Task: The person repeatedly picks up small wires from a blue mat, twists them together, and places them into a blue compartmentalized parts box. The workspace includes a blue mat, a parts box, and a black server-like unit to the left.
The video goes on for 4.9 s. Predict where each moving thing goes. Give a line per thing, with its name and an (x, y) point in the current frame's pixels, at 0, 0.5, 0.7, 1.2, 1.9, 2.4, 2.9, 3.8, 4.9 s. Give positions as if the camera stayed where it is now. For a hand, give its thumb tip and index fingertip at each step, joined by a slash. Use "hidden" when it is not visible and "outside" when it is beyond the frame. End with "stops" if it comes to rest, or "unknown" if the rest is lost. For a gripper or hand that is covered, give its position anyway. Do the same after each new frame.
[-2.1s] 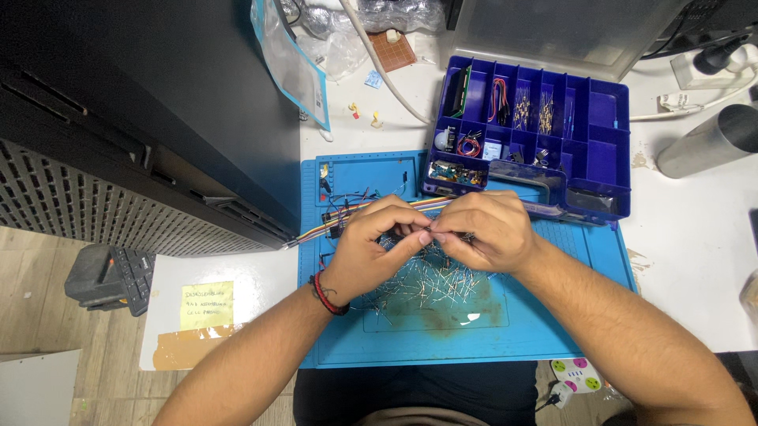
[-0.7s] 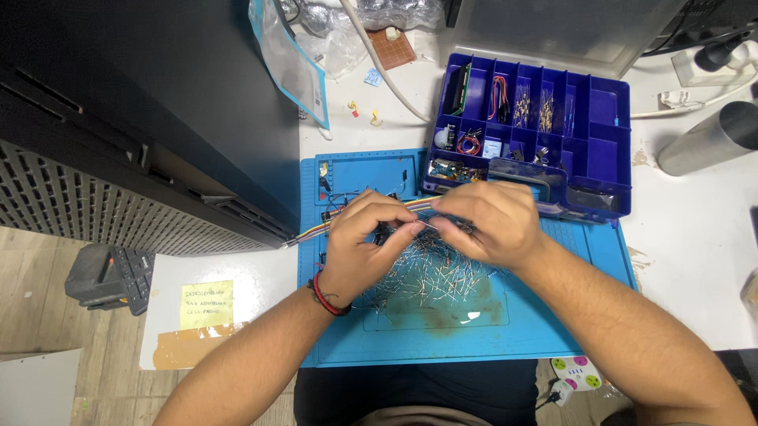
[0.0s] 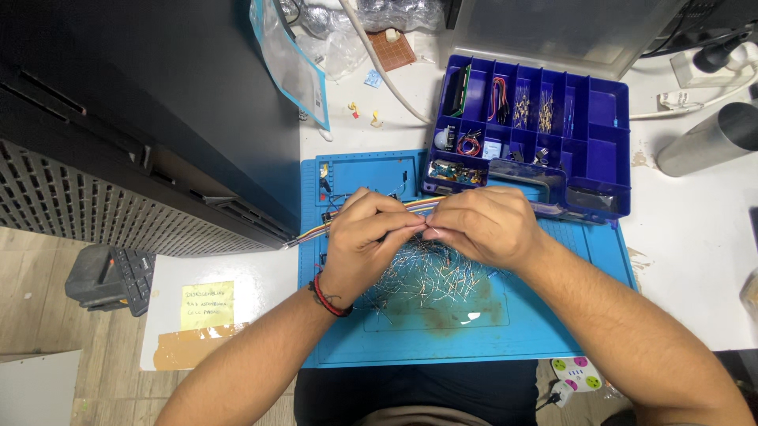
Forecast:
small blue resistor with thin leads: (426, 222) (428, 224) (427, 224) (431, 225) (429, 225) (490, 165) (585, 107) hidden hidden
left hand: (420, 221)/(423, 219) (423, 223)/(423, 221) (420, 221)/(423, 221) (419, 221)/(422, 219) (424, 224)/(427, 224) (426, 226)/(420, 194) (426, 228)/(425, 208) (452, 290)/(436, 279) (405, 223)/(376, 214)
right hand: (424, 226)/(427, 221) (428, 228)/(431, 220) (429, 226)/(430, 223) (437, 220)/(435, 222) (437, 221)/(429, 220) (516, 158)/(508, 170) (614, 88)/(607, 90) (535, 128)/(595, 131) (423, 224)/(429, 222)

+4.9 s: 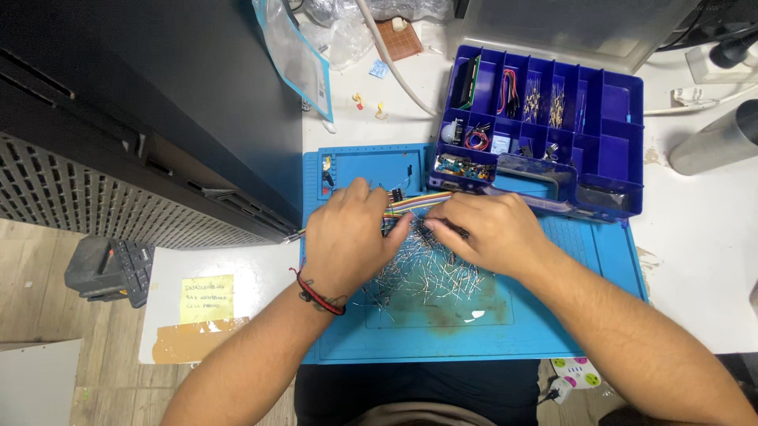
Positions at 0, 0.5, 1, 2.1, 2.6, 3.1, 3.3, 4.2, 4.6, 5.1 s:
green jumper wire: hidden hidden hidden (449, 278) (414, 268) (412, 209) (436, 219) (453, 228) (452, 225) (437, 218)
left hand: (410, 219)/(380, 209) (401, 205)/(402, 206) (433, 273)/(443, 269) (412, 220)/(434, 209) (445, 266)/(461, 269) (414, 222)/(422, 204) (423, 226)/(443, 213) (431, 236)/(446, 230) (434, 230)/(444, 220) (424, 218)/(434, 213)
right hand: (428, 221)/(435, 219) (439, 224)/(458, 163) (469, 183)/(463, 182) (444, 302)/(470, 299) (492, 223)/(507, 228) (421, 248)/(444, 255) (438, 245)/(448, 248) (434, 234)/(444, 230) (441, 228)/(447, 226) (448, 207)/(441, 209)

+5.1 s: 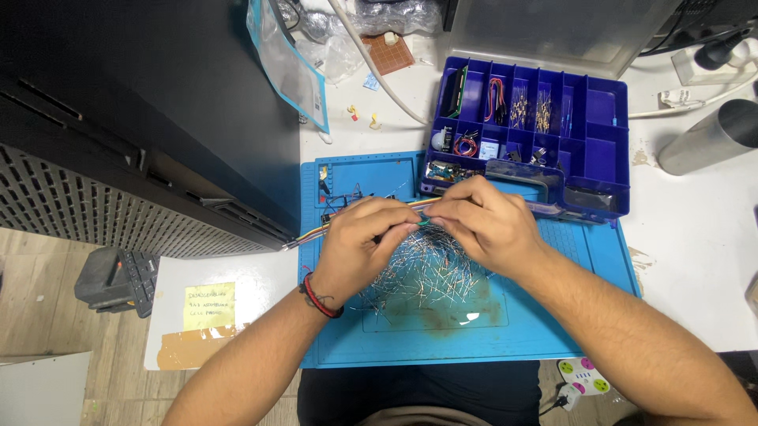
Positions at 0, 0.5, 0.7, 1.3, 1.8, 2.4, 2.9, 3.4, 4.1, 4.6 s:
green jumper wire: (426, 221) (426, 224) (429, 221) (426, 226) (459, 169) (456, 145) (456, 143) (462, 146) stops
left hand: (415, 222)/(424, 216) (415, 222)/(423, 219) (414, 220)/(422, 218) (413, 223)/(421, 215) (407, 218)/(411, 196) (396, 212)/(403, 198) (393, 209)/(398, 194) (427, 258)/(433, 232) (421, 242)/(412, 244) (417, 233)/(420, 228)
right hand: (437, 211)/(431, 213) (434, 211)/(423, 212) (426, 226)/(423, 214) (426, 231)/(428, 219) (473, 164)/(472, 165) (465, 148)/(464, 142) (452, 168)/(462, 155) (454, 205)/(459, 204) (446, 248)/(442, 236) (445, 232)/(444, 228)

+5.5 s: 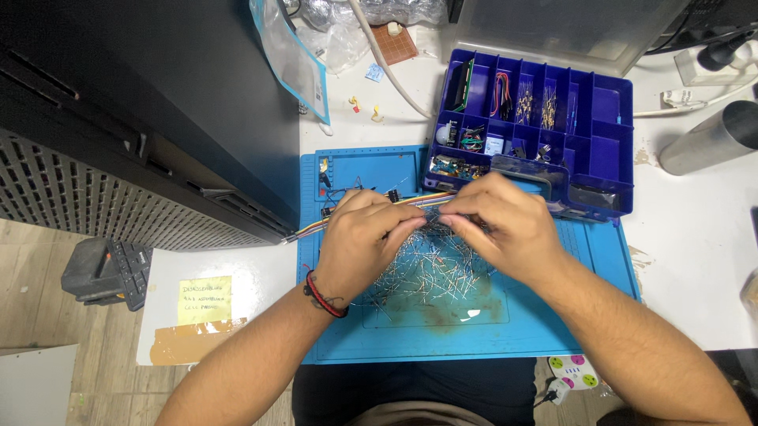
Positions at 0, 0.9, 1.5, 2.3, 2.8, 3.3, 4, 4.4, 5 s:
small resistor with thin leads: (434, 218) (429, 228) (430, 222) (430, 226) (429, 225) (429, 235) (432, 230) (430, 204) (425, 218)
left hand: (418, 218)/(421, 213) (418, 228)/(429, 221) (422, 225)/(431, 218) (421, 229)/(429, 221) (425, 227)/(429, 223) (425, 233)/(430, 230) (421, 234)/(428, 226) (407, 209)/(415, 193) (414, 218)/(422, 206)
right hand: (445, 210)/(438, 210) (436, 221)/(436, 226) (435, 217)/(435, 219) (434, 222)/(431, 225) (433, 219)/(433, 220) (432, 228)/(429, 231) (434, 224)/(434, 224) (452, 200)/(454, 193) (432, 215)/(437, 208)

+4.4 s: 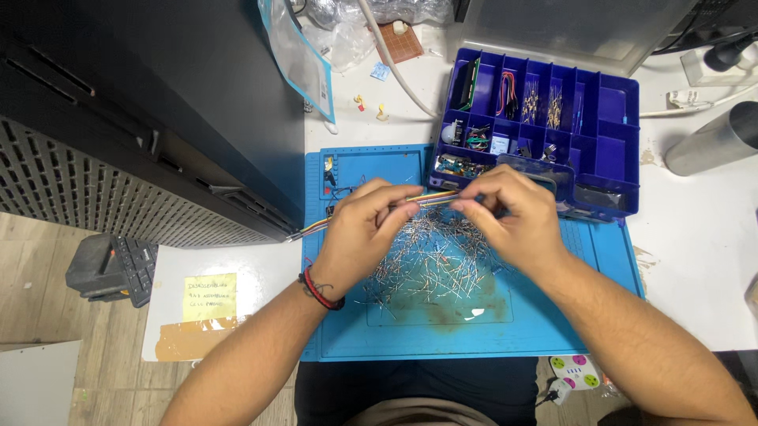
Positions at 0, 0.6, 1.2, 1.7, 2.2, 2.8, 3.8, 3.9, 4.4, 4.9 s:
small resistor with thin leads: (436, 202) (431, 216) (430, 215) (432, 216) (432, 217) (433, 219) (433, 217) (433, 217) (472, 190) (537, 95)
left hand: (413, 208)/(421, 192) (421, 216)/(428, 205) (417, 214)/(421, 206) (423, 219)/(426, 209) (424, 219)/(424, 212) (424, 223)/(432, 213) (422, 219)/(429, 211) (421, 219)/(430, 211) (429, 225)/(430, 214) (432, 230)/(430, 223)
right hand: (458, 199)/(461, 192) (438, 213)/(443, 207) (440, 213)/(437, 212) (440, 210)/(440, 210) (440, 209)/(440, 212) (434, 212)/(434, 215) (439, 211)/(440, 213) (436, 213)/(438, 215) (482, 175)/(481, 179) (545, 90)/(544, 97)

